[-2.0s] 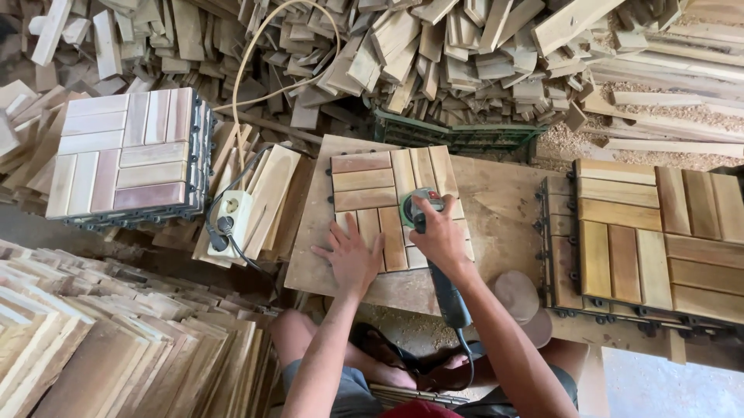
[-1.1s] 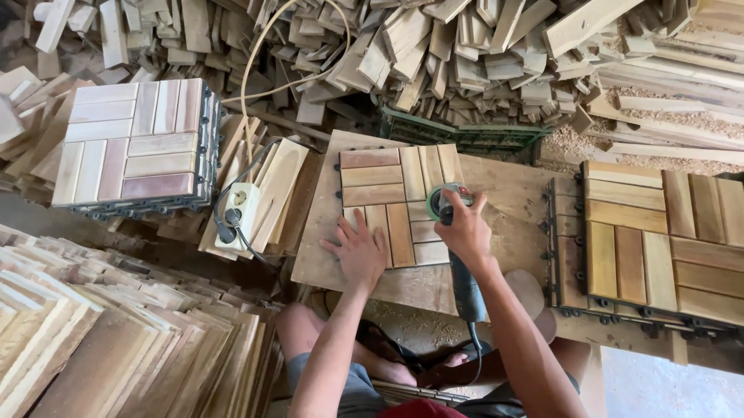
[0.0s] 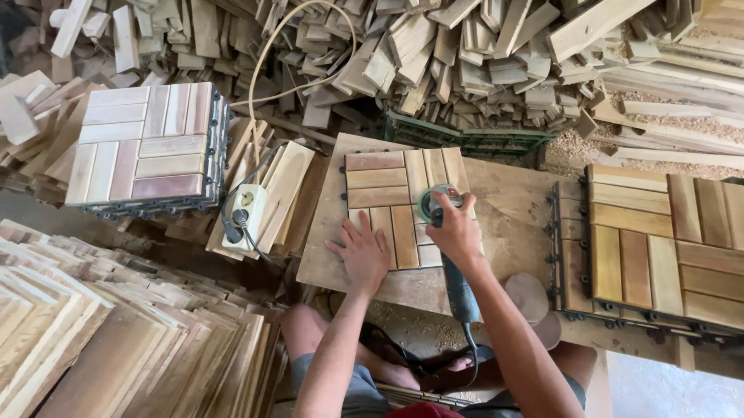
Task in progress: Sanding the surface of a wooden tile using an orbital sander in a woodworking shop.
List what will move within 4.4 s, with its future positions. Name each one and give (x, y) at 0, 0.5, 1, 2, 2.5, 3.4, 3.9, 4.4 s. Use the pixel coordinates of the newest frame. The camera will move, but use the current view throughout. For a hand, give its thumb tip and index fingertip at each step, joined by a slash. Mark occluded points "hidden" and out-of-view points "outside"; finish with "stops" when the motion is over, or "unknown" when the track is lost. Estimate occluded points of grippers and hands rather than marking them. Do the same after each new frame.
blue corded sander with green pad: (452, 259) (449, 261) (478, 260) (450, 262) (454, 260) (450, 262) (482, 260) (455, 268)
right hand: (432, 230)/(433, 198) (426, 230)/(427, 198) (461, 229)/(466, 198) (428, 232)/(429, 200) (434, 231)/(436, 198) (427, 234)/(427, 200) (465, 229)/(472, 198) (433, 237)/(434, 205)

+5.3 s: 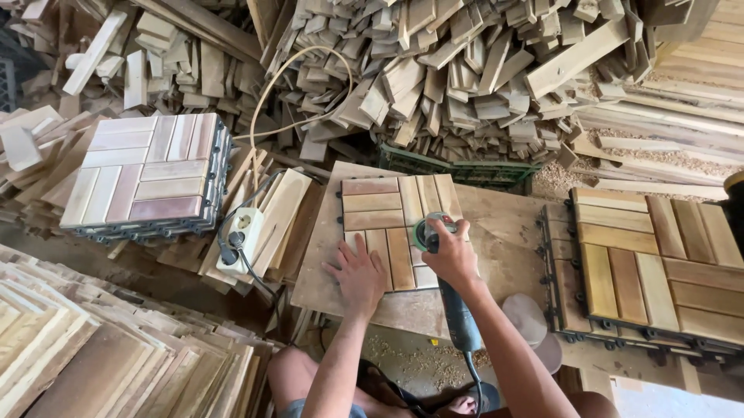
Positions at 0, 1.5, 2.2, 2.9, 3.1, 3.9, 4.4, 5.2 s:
blue corded sander with green pad: (451, 287) (482, 276) (451, 283) (486, 276) (475, 281) (472, 280) (461, 282) (471, 281)
right hand: (428, 256)/(429, 224) (465, 246)/(473, 216) (429, 253)/(428, 222) (470, 246)/(476, 217) (458, 249)/(464, 219) (452, 249)/(454, 218) (441, 251)/(444, 219) (450, 250)/(452, 220)

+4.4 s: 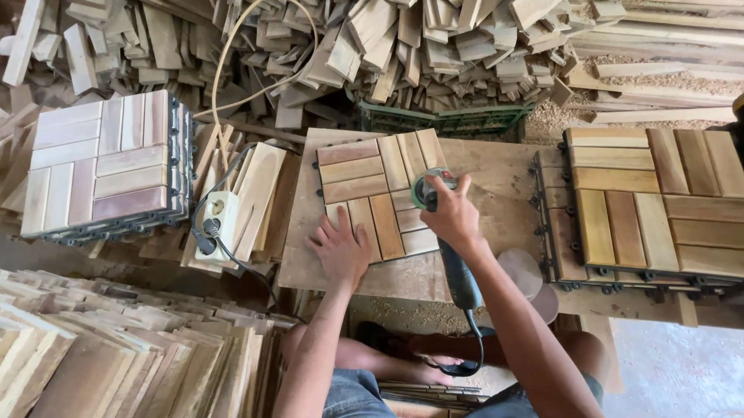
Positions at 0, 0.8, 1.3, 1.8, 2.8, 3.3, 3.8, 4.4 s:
blue corded sander with green pad: (451, 245) (461, 243) (466, 240) (435, 246) (480, 240) (463, 253) (443, 266) (474, 265)
right hand: (428, 215)/(428, 180) (438, 213)/(437, 181) (446, 210)/(448, 176) (409, 219)/(405, 185) (460, 210)/(465, 176) (441, 221)/(442, 187) (415, 238)/(409, 202) (455, 231)/(459, 196)

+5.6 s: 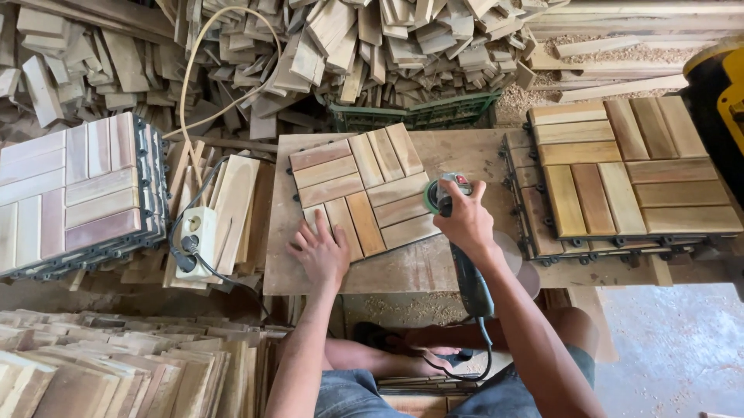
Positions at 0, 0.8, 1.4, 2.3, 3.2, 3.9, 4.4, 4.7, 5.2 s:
blue corded sander with green pad: (464, 251) (438, 259) (455, 256) (466, 253) (440, 266) (433, 275) (456, 275) (468, 273) (430, 291)
right hand: (441, 220)/(442, 185) (409, 235)/(402, 200) (430, 227)/(430, 192) (441, 225)/(441, 189) (411, 240)/(405, 205) (404, 248)/(398, 212) (428, 248)/(425, 213) (442, 243)/(443, 207) (397, 268)/(386, 231)

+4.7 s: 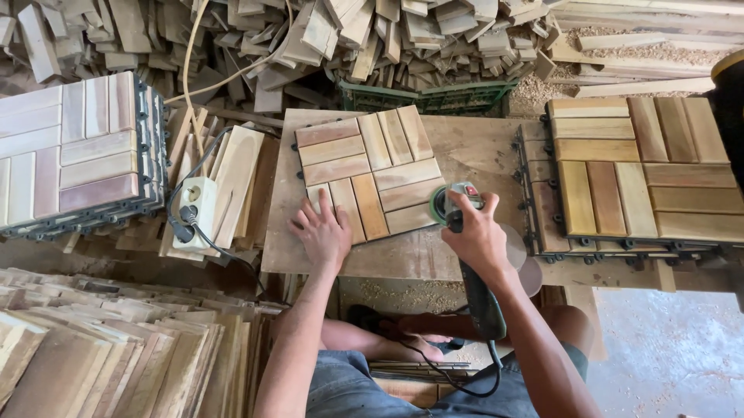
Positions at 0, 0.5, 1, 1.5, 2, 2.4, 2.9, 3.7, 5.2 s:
blue corded sander with green pad: (472, 266) (432, 282) (476, 281) (468, 281) (434, 291) (450, 290) (460, 287) (473, 285) (462, 283)
right hand: (448, 234)/(452, 197) (400, 256)/(392, 218) (447, 248)/(449, 210) (444, 246)/(448, 208) (402, 265)/(396, 227) (421, 263)/(416, 224) (430, 260)/(427, 222) (445, 255)/(447, 216) (432, 254)/(431, 216)

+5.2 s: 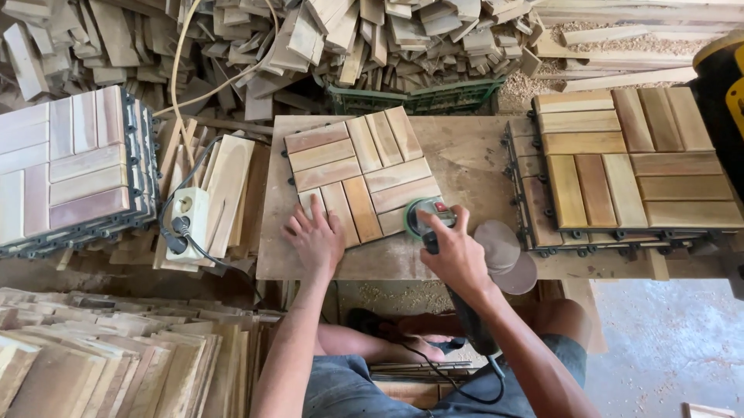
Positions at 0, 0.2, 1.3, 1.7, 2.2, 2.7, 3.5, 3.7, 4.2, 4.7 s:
blue corded sander with green pad: (457, 282) (472, 276) (443, 253) (449, 247) (427, 244) (450, 233) (445, 222) (444, 220) (408, 224) (449, 214)
right hand: (425, 254)/(422, 216) (446, 244)/(449, 207) (416, 227)/(412, 191) (426, 217)/(425, 182) (401, 216)/(396, 181) (429, 202)/(430, 168) (421, 193)/(420, 159) (422, 191)/(421, 156) (381, 199)/(374, 165) (427, 185)/(426, 151)

